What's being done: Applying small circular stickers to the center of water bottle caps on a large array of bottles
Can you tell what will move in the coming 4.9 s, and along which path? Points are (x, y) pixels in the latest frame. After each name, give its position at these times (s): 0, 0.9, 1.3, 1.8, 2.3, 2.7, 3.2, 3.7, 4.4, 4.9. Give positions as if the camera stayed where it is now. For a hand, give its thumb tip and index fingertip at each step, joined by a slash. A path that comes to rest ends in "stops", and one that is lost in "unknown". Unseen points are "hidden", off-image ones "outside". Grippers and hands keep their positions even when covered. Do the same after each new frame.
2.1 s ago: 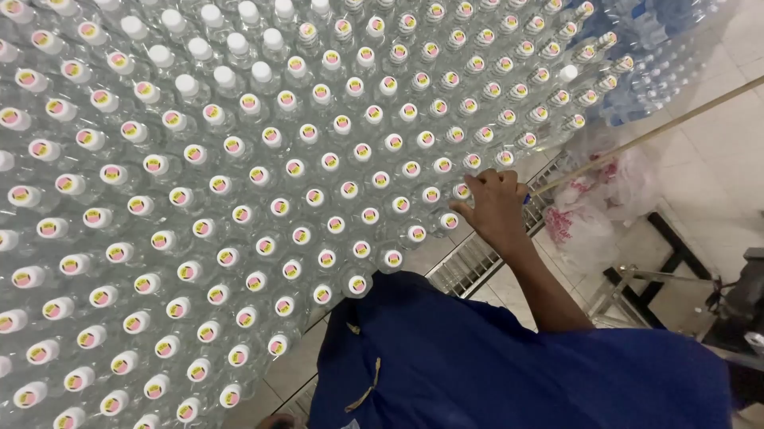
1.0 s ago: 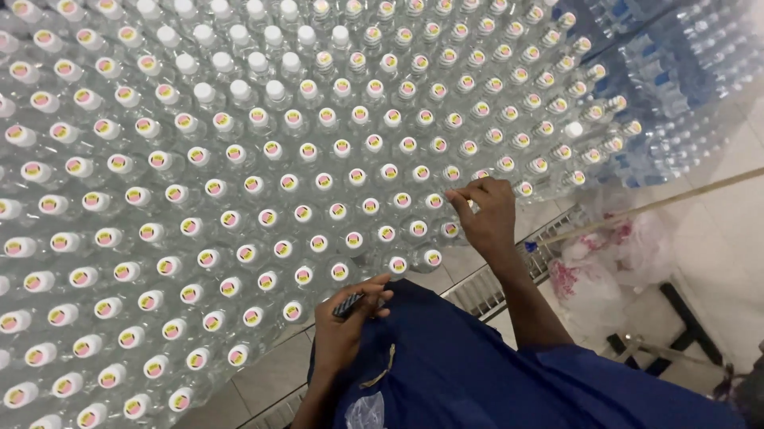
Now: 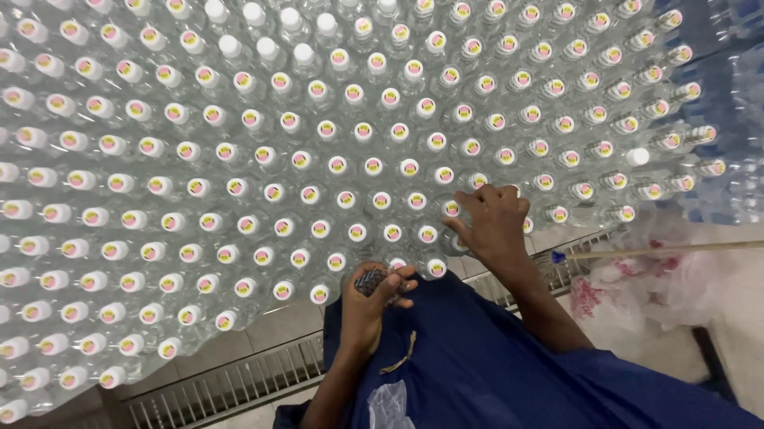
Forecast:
bundle of printed plastic cap seals: (374, 282) (337, 290) (320, 291) (321, 288) (321, 288) (318, 290) (337, 278) (355, 276) (328, 288) (328, 283)
clear plastic cap seal: hidden (467, 181) (468, 171) (465, 170) (450, 177) (450, 176) (442, 181) hidden hidden hidden
clear plastic cap seal: hidden hidden hidden hidden hidden hidden hidden (367, 272) (453, 139) (440, 143)
left hand: (397, 277)/(389, 274) (354, 292)/(356, 280) (337, 290)/(338, 280) (337, 286)/(338, 276) (335, 287)/(337, 278) (334, 288)/(335, 278) (355, 281)/(359, 265) (380, 280)/(372, 269) (350, 283)/(345, 279) (348, 279)/(344, 272)
right hand: (446, 224)/(459, 204) (472, 172)/(483, 177) (474, 164)/(488, 172) (471, 160)/(485, 168) (451, 171)/(466, 171) (435, 188)/(457, 171) (426, 204)/(445, 177) (377, 270)/(372, 266) (455, 126)/(463, 132) (433, 141)/(452, 140)

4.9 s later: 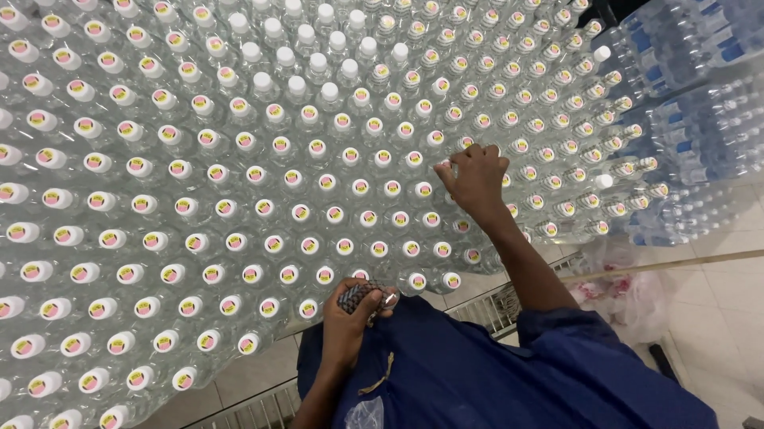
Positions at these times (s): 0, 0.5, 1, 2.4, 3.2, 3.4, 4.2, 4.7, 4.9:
bundle of printed plastic cap seals: (358, 298) (369, 287) (380, 280) (362, 286) (368, 279) (363, 282) (334, 293) stops
clear plastic cap seal: hidden hidden (403, 264) (434, 140) hidden hidden hidden hidden hidden
clear plastic cap seal: hidden hidden hidden hidden (390, 271) (402, 218) (438, 92) (433, 101) (422, 108)
left hand: (380, 292)/(372, 287) (388, 288)/(381, 278) (402, 277)/(392, 272) (384, 281)/(376, 274) (394, 275)/(380, 271) (389, 276)/(377, 272) (355, 281)/(347, 281) stops
right hand: (436, 167)/(451, 167) (430, 173)/(453, 162) (404, 263)/(400, 258) (421, 146)/(441, 135) (391, 270)/(389, 267) (412, 210)/(413, 216) (435, 87)/(445, 104) (432, 91)/(446, 114) (417, 104)/(429, 111)

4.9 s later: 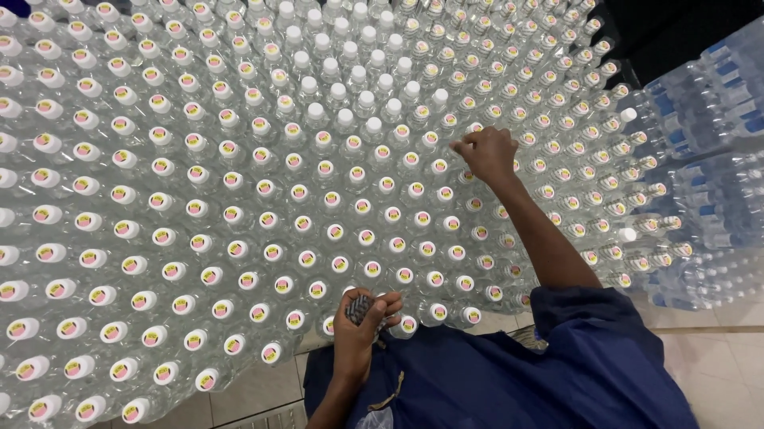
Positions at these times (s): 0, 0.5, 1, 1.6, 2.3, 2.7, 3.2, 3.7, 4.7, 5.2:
bundle of printed plastic cap seals: (362, 309) (371, 301) (377, 293) (359, 308) (363, 302) (384, 297) (376, 319) (355, 321) (356, 321) (367, 321)
clear plastic cap seal: hidden hidden (408, 271) (494, 118) (474, 132) hidden hidden hidden hidden hidden
clear plastic cap seal: hidden hidden hidden hidden hidden (409, 286) (495, 320) (494, 323) (487, 318) (488, 322)
left hand: (382, 302)/(373, 296) (385, 297)/(386, 288) (402, 287)/(395, 284) (382, 302)/(376, 298) (378, 297)/(377, 286) (411, 294)/(401, 289) (398, 325)/(391, 320) (379, 325)/(374, 321) (379, 325)/(374, 321) (390, 325)/(384, 322)
right hand: (452, 141)/(462, 149) (437, 169)/(445, 150) (417, 260)/(410, 260) (488, 114)/(502, 137) (464, 136)/(486, 133) (411, 291)/(413, 274) (497, 318)/(497, 329) (498, 322)/(497, 333) (486, 319)/(491, 308) (493, 321)/(486, 329)

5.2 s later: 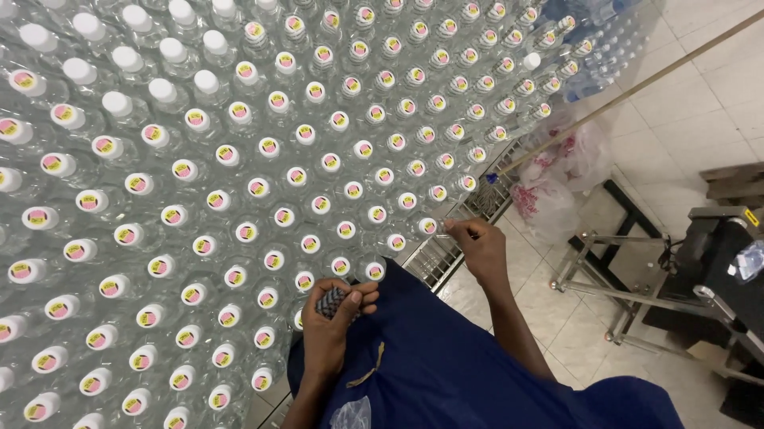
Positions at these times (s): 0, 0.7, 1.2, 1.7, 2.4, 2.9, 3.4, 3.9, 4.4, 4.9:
bundle of printed plastic cap seals: (334, 302) (334, 301) (362, 281) (372, 280) (343, 291) (343, 294) (362, 279) (356, 282) (336, 299) (335, 301)
clear plastic cap seal: (444, 225) (426, 229) (425, 229) hidden hidden hidden hidden hidden hidden hidden
clear plastic cap seal: hidden hidden hidden (415, 251) (416, 197) (408, 204) hidden hidden hidden hidden
clear plastic cap seal: hidden hidden hidden hidden hidden hidden (391, 261) (407, 179) (395, 165) (385, 176)
left hand: (358, 292)/(351, 292) (359, 290)/(351, 289) (382, 280)/(375, 260) (395, 275)/(383, 260) (362, 281)/(355, 272) (360, 284)/(354, 272) (382, 274)/(368, 263) (383, 271)/(369, 267) (359, 283)/(346, 283) (358, 285)/(346, 284)
right hand: (448, 222)/(446, 230) (411, 234)/(420, 214) (417, 265)/(427, 236) (419, 240)/(417, 234) (417, 190)/(427, 197) (395, 214)/(407, 189) (389, 266)/(385, 242) (403, 181)/(405, 179) (396, 161)/(403, 159) (378, 188)/(386, 163)

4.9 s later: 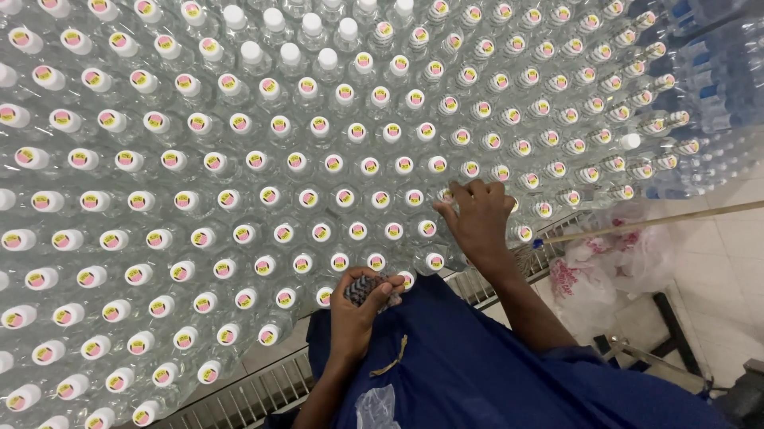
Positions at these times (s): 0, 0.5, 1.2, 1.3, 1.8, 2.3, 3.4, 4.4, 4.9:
bundle of printed plastic cap seals: (363, 290) (371, 279) (373, 277) (371, 278) (362, 276) (368, 276) (369, 276) (358, 271) (359, 271)
clear plastic cap seal: hidden hidden (461, 167) (458, 159) (450, 161) (440, 165) hidden hidden hidden
clear plastic cap seal: hidden hidden hidden hidden hidden hidden (443, 123) (425, 131) (426, 134)
left hand: (390, 284)/(378, 279) (387, 282)/(381, 261) (393, 273)/(385, 260) (390, 273)/(384, 259) (383, 271)/(377, 261) (384, 273)/(378, 259) (389, 270)/(384, 258) (378, 266)/(374, 256) (379, 265)/(376, 255)
right hand: (436, 206)/(452, 185) (434, 210)/(456, 181) (462, 163)/(471, 170) (459, 154)/(469, 161) (453, 148)/(455, 155) (426, 174)/(442, 157) (444, 116)/(454, 123) (417, 136)/(433, 127) (419, 145)/(433, 130)

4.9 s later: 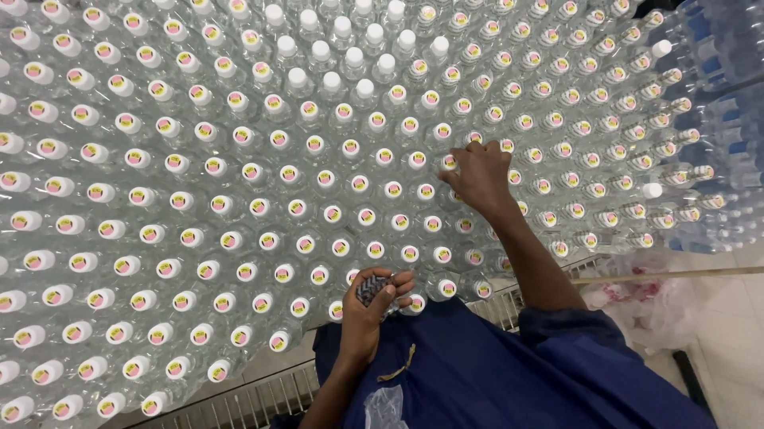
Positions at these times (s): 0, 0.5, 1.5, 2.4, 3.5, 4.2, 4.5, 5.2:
bundle of printed plastic cap seals: (372, 290) (382, 282) (384, 286) (364, 290) (364, 288) (374, 287) (368, 288) (347, 292)
clear plastic cap seal: hidden hidden (473, 160) (458, 117) (448, 123) hidden hidden hidden
clear plastic cap seal: hidden hidden hidden hidden hidden (396, 272) (445, 187) (445, 78)
left hand: (392, 285)/(390, 276) (397, 280)/(394, 263) (411, 278)/(399, 274) (386, 282)/(376, 279) (378, 289)/(371, 271) (400, 277)/(392, 271) (394, 277)/(389, 270) (370, 279)/(363, 272)
right hand: (440, 174)/(454, 160) (436, 180)/(452, 153) (471, 157)/(479, 169) (458, 109)/(473, 135) (436, 130)/(456, 125) (399, 272)/(397, 265) (447, 175)/(449, 182) (441, 75)/(450, 81)

